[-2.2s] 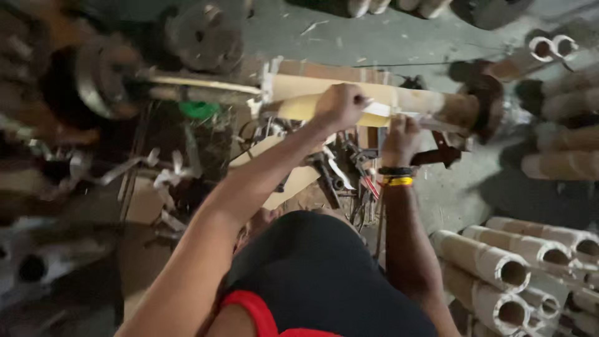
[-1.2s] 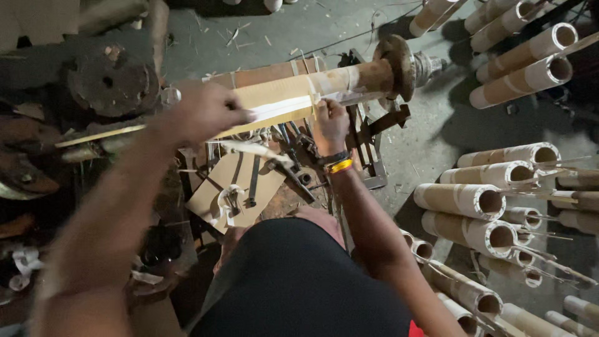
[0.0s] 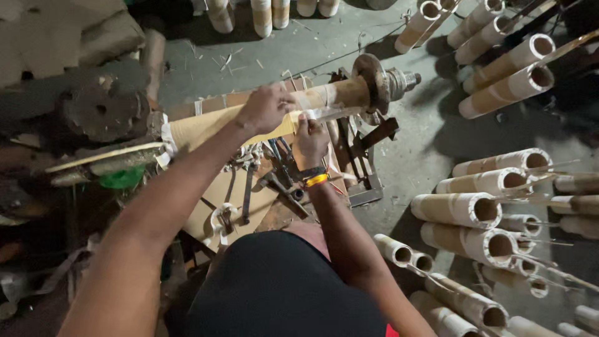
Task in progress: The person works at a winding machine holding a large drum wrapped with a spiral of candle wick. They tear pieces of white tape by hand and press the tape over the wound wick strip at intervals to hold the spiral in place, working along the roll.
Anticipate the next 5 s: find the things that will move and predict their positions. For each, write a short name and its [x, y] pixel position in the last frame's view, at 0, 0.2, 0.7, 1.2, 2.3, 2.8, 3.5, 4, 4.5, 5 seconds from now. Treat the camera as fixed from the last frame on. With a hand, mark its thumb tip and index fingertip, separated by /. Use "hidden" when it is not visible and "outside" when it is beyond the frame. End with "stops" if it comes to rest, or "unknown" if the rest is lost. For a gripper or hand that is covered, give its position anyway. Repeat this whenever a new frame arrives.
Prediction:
white tape strip: [301, 113] [301, 112] [311, 109] [315, 110] [305, 114] [301, 124] [265, 164] [292, 123] [284, 120] [277, 124]
left hand: [294, 104]/[292, 100] [298, 114]/[297, 108] [304, 106]/[304, 103] [303, 101]/[307, 96] [302, 126]/[299, 119] [297, 129]/[305, 121] [239, 216]/[229, 191] [285, 126]/[292, 122] [265, 129]/[264, 141] [260, 132]/[257, 140]
right hand: [303, 115]/[298, 123] [307, 110]/[303, 122] [314, 106]/[307, 115] [309, 111]/[318, 98] [307, 109]/[307, 121] [309, 108]/[307, 118] [308, 107]/[306, 113] [306, 105]/[302, 112] [308, 105]/[306, 113] [317, 98]/[312, 105]

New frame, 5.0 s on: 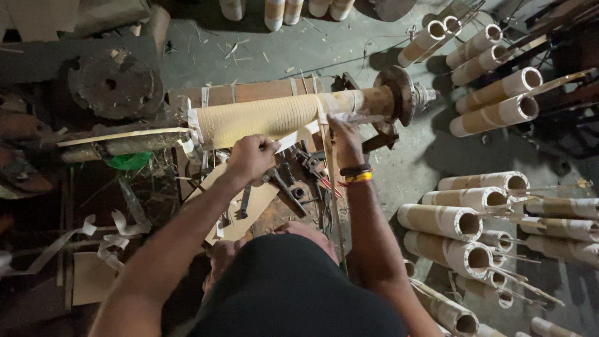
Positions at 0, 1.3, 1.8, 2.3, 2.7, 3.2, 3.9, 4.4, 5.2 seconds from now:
white tape strip: [293, 139] [301, 146] [300, 146] [299, 143] [301, 144] [300, 145] [319, 151] [290, 142] [288, 141]
left hand: [278, 145]/[273, 151] [293, 156]/[285, 166] [288, 159]/[282, 168] [284, 156]/[277, 165] [291, 155]/[286, 165] [292, 156]/[287, 165] [325, 176]/[321, 177] [264, 156]/[259, 163] [263, 153]/[260, 160]
right hand: [332, 119]/[327, 124] [325, 117]/[322, 123] [324, 116]/[326, 126] [327, 116]/[323, 119] [327, 116]/[323, 122] [322, 115]/[322, 117] [324, 132]/[320, 130] [324, 139]/[314, 128] [324, 136]/[324, 126]

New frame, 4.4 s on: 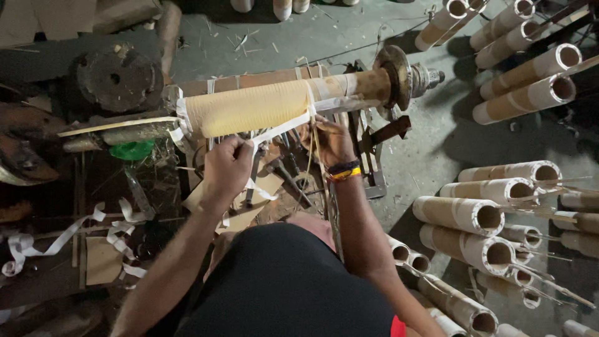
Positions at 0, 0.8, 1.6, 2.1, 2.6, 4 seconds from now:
white tape strip: [281, 128] [282, 127] [287, 130] [284, 131] [280, 128] [276, 116]
left hand: [251, 142]/[247, 149] [251, 139]/[250, 147] [263, 144]/[262, 146] [262, 147]/[262, 152] [251, 140]/[251, 143] [244, 117]/[236, 126]
right hand: [319, 124]/[310, 114] [321, 122]/[322, 112] [317, 110]/[320, 109] [318, 109]/[321, 108] [321, 104]/[321, 104] [317, 103]/[320, 104]

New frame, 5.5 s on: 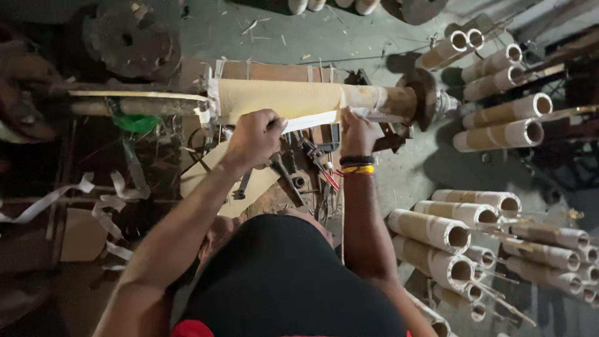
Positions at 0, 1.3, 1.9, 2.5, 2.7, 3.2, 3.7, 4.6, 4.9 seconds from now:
white tape strip: [310, 121] [315, 134] [307, 136] [303, 134] [306, 133] [320, 145] [302, 134] [291, 128] [304, 137]
left hand: [283, 123]/[279, 133] [301, 150]/[300, 154] [302, 144]/[300, 148] [288, 144]/[281, 150] [292, 145]/[285, 153] [315, 171]/[314, 180] [284, 156]/[285, 156] [257, 131]/[254, 133] [305, 157]/[294, 147]
right hand: [347, 113]/[345, 114] [342, 111]/[341, 109] [339, 108]/[341, 109] [331, 113]/[323, 114] [336, 118]/[337, 107] [341, 119]/[335, 121] [328, 134]/[319, 134] [334, 120]/[331, 118] [332, 121]/[335, 119]

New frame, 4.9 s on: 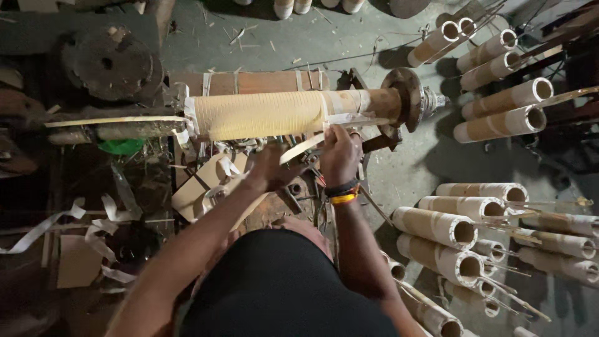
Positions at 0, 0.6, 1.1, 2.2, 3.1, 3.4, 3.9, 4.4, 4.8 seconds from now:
white tape strip: [301, 148] [320, 139] [321, 132] [327, 137] [326, 128] [326, 123] [324, 123] [322, 124] [316, 125]
left hand: [304, 168]/[292, 157] [325, 138]/[341, 137] [322, 138]/[320, 142] [325, 140]/[329, 143] [324, 129]/[322, 135] [320, 122]/[316, 128] [312, 121]/[309, 125] [315, 119]/[307, 123] [307, 119]/[302, 124]
right hand: [329, 130]/[331, 127] [334, 140]/[337, 132] [335, 139]/[336, 136] [339, 138]/[339, 135] [334, 140]/[327, 138] [336, 130]/[329, 132] stops

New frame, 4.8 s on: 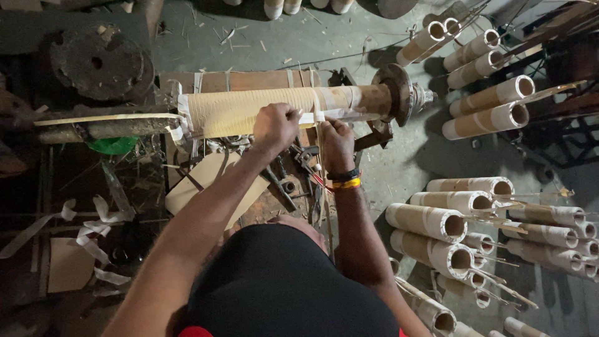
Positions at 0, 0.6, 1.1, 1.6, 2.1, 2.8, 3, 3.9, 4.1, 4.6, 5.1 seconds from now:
white tape strip: [309, 118] [307, 119] [310, 120] [308, 120] [308, 122] [296, 139] [299, 136] [306, 151] [319, 156] [301, 146] [282, 132]
left hand: [300, 112]/[295, 117] [301, 115]/[295, 118] [303, 113]/[298, 115] [297, 125]/[293, 126] [301, 128]/[294, 132] [284, 149]/[280, 151] [291, 147]/[281, 153] [306, 182]/[297, 186] [330, 192]/[321, 200] [298, 171]/[291, 175] [256, 139]/[249, 145]

